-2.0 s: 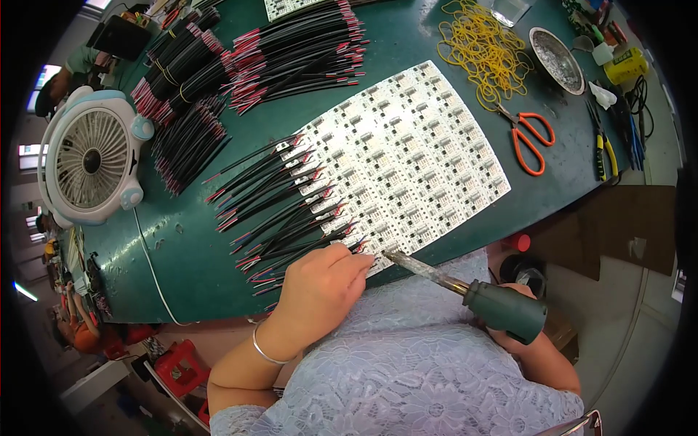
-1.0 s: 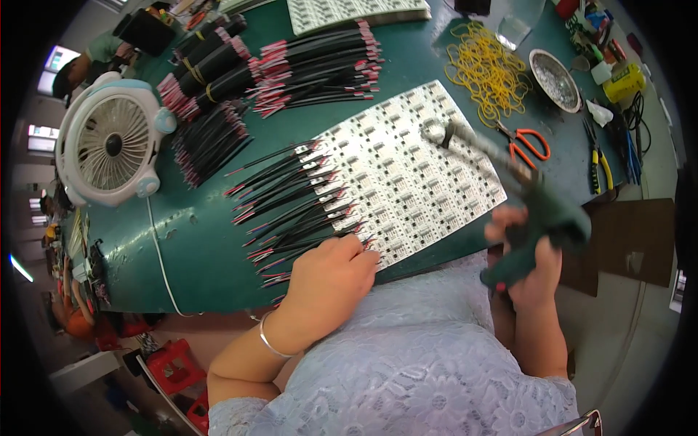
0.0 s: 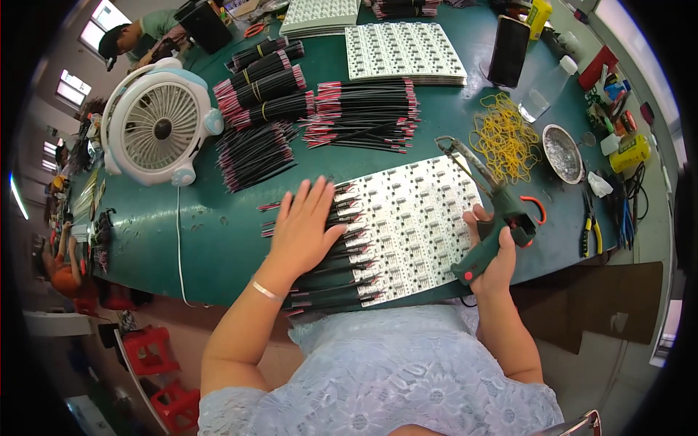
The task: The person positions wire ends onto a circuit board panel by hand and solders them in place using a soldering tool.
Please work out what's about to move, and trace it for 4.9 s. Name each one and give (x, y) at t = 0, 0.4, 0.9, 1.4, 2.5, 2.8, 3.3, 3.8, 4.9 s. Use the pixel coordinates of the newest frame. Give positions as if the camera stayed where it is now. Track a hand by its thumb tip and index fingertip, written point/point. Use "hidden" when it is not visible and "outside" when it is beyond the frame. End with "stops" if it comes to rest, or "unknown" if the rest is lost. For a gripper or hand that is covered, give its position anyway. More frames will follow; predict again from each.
green soldering gun: (507, 216) (526, 220) (498, 248) (503, 254) (546, 245) (572, 278) (575, 264) (538, 298) (486, 318)
handful of black wires with red and white ends: hidden hidden (343, 145) (339, 128) (302, 193) (304, 187) (292, 188) (316, 282) (321, 289)
left hand: (341, 227)/(328, 187) (229, 202)/(214, 178) (349, 162)/(357, 145) (355, 120)/(347, 118) (321, 193)/(315, 184) (308, 175)/(310, 167) (305, 186)/(300, 161) (350, 280)/(361, 265) (361, 284)/(375, 264)
right hand: (503, 225)/(488, 204) (527, 238)/(508, 214) (495, 262)/(478, 246) (505, 272)/(486, 257) (545, 259)/(530, 239) (567, 290)/(555, 272) (578, 279)/(560, 255) (532, 328)/(514, 286) (471, 338)/(471, 319)

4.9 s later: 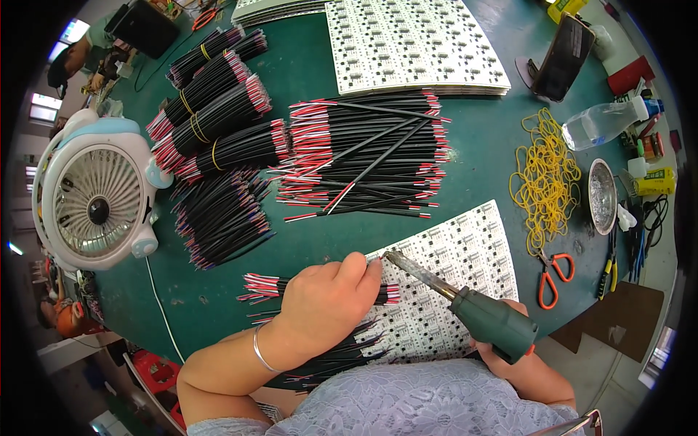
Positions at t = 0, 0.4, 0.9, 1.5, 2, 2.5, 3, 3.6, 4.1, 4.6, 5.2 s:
green soldering gun: (485, 318) (495, 318) (488, 317) (496, 319) (488, 321) (535, 306) (504, 330) (503, 329) (491, 328) stops
handful of black wires with red and white ends: (321, 290) (322, 288) (320, 282) (321, 277) (323, 271) (323, 316) (323, 306) stops
left hand: (360, 285)/(375, 264) (361, 281)/(375, 263) (359, 280)/(375, 265) (353, 280)/(372, 267) (357, 276)/(373, 267) (358, 312)/(369, 289) (357, 304)/(375, 282) (366, 301)/(379, 283) (368, 296)/(379, 280) unknown
right hand: (470, 338)/(471, 319) (474, 340)/(475, 323) (473, 337)/(476, 311) (476, 341)/(481, 313) (478, 339)/(475, 317) (522, 335)/(504, 290) (483, 355)/(481, 322) (476, 358)/(486, 320) (476, 348)/(479, 324) (475, 349)/(476, 325) (474, 353)/(482, 323)

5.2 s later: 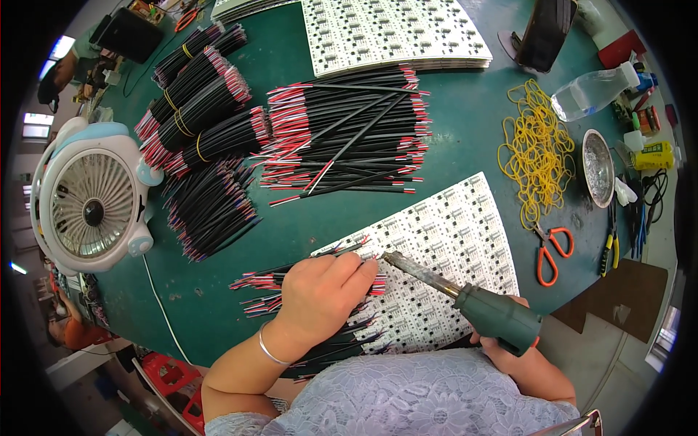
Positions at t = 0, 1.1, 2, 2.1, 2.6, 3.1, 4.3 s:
green soldering gun: (491, 313) (489, 315) (513, 321) (510, 321) (500, 323) (497, 326) (494, 328)
handful of black wires with red and white ends: (314, 289) (314, 287) (316, 305) stops
left hand: (358, 279)/(369, 267) (355, 275)/(370, 269) (358, 304)/(372, 286) (356, 302)/(371, 286) (356, 296)/(372, 281) stops
right hand: (473, 337)/(480, 306) (470, 341)/(480, 308) (493, 346)/(486, 324) (490, 345)/(484, 327) (475, 356)/(481, 317) (474, 353)/(483, 322) (481, 346)/(480, 327)

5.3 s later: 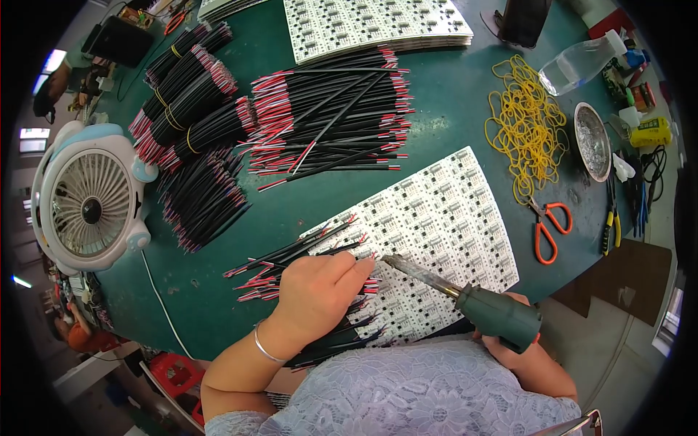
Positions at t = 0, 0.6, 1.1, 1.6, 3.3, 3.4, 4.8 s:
green soldering gun: (491, 312) (529, 301) (510, 319) (499, 323) (489, 330) (489, 330) (497, 331)
handful of black wires with red and white ends: (310, 287) (307, 290) (319, 303) (326, 308) (330, 303) stops
left hand: (346, 283)/(367, 266) (355, 284)/(365, 269) (357, 299)/(370, 284) (358, 300)/(378, 281) stops
right hand: (482, 329)/(478, 306) (503, 334)/(493, 298) (488, 336)/(483, 322) (474, 350)/(482, 316) (474, 349)/(476, 322) (472, 350)/(476, 321) (480, 346)/(478, 334)

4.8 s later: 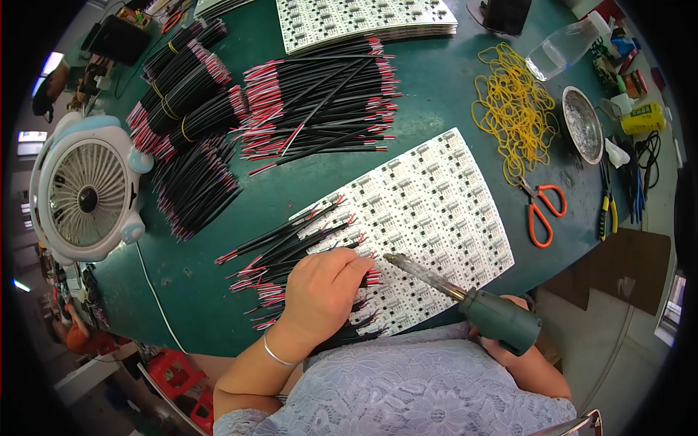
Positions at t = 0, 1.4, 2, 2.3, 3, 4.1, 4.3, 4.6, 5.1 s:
green soldering gun: (494, 316) (510, 321) (493, 327) (486, 324) (490, 329) (486, 332) (503, 336) (516, 329) (505, 336)
handful of black wires with red and white ends: (318, 287) (273, 337) (328, 308) (327, 308) (328, 308) (327, 305) (327, 305) (321, 319) (334, 318)
left hand: (348, 281)/(368, 264) (307, 323)/(319, 312) (361, 298)/(378, 277) (362, 296)/(379, 277) (371, 293)/(380, 278) (362, 292)/(379, 281) (363, 294)/(379, 281) (352, 312)/(368, 296) (365, 312)/(381, 297)
right hand: (477, 332)/(474, 320) (482, 339)/(481, 319) (469, 335)/(467, 323) (471, 330)/(469, 325) (468, 335)/(468, 325) (466, 338)/(466, 328) (477, 346)/(472, 330) (494, 342)/(488, 323) (481, 348)/(476, 336)

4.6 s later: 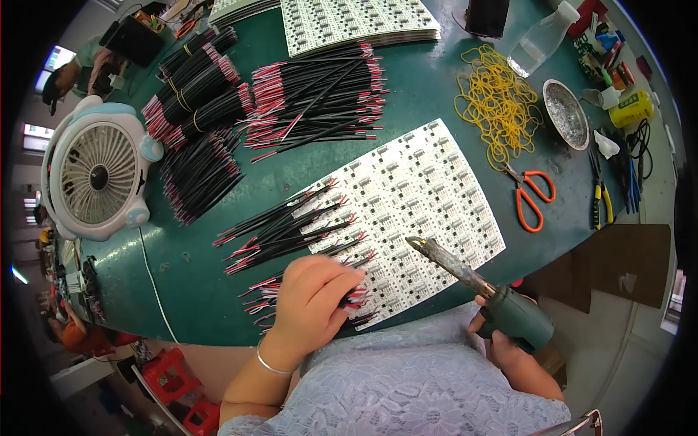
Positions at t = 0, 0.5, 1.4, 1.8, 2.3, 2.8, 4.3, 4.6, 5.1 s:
green soldering gun: (513, 314) (501, 323) (493, 327) (489, 327) (497, 329) (486, 332) (500, 334) (490, 332) (495, 336)
handful of black wires with red and white ends: (311, 298) (325, 300) (327, 301) (325, 300) (325, 299) (324, 299) (341, 319) stops
left hand: (342, 294)/(358, 274) (357, 298)/(371, 279) (361, 293)/(376, 277) (355, 296)/(375, 278) (352, 293)/(375, 278) (348, 293)/(376, 279) (373, 306)/(383, 290) (368, 306)/(381, 293) (367, 305)/(380, 293)
right hand: (490, 328)/(483, 310) (477, 337)/(471, 325) (466, 333)/(465, 323) (465, 335)/(466, 324) (469, 337)/(464, 328) (466, 340)/(467, 330) (479, 343)/(474, 336) stops

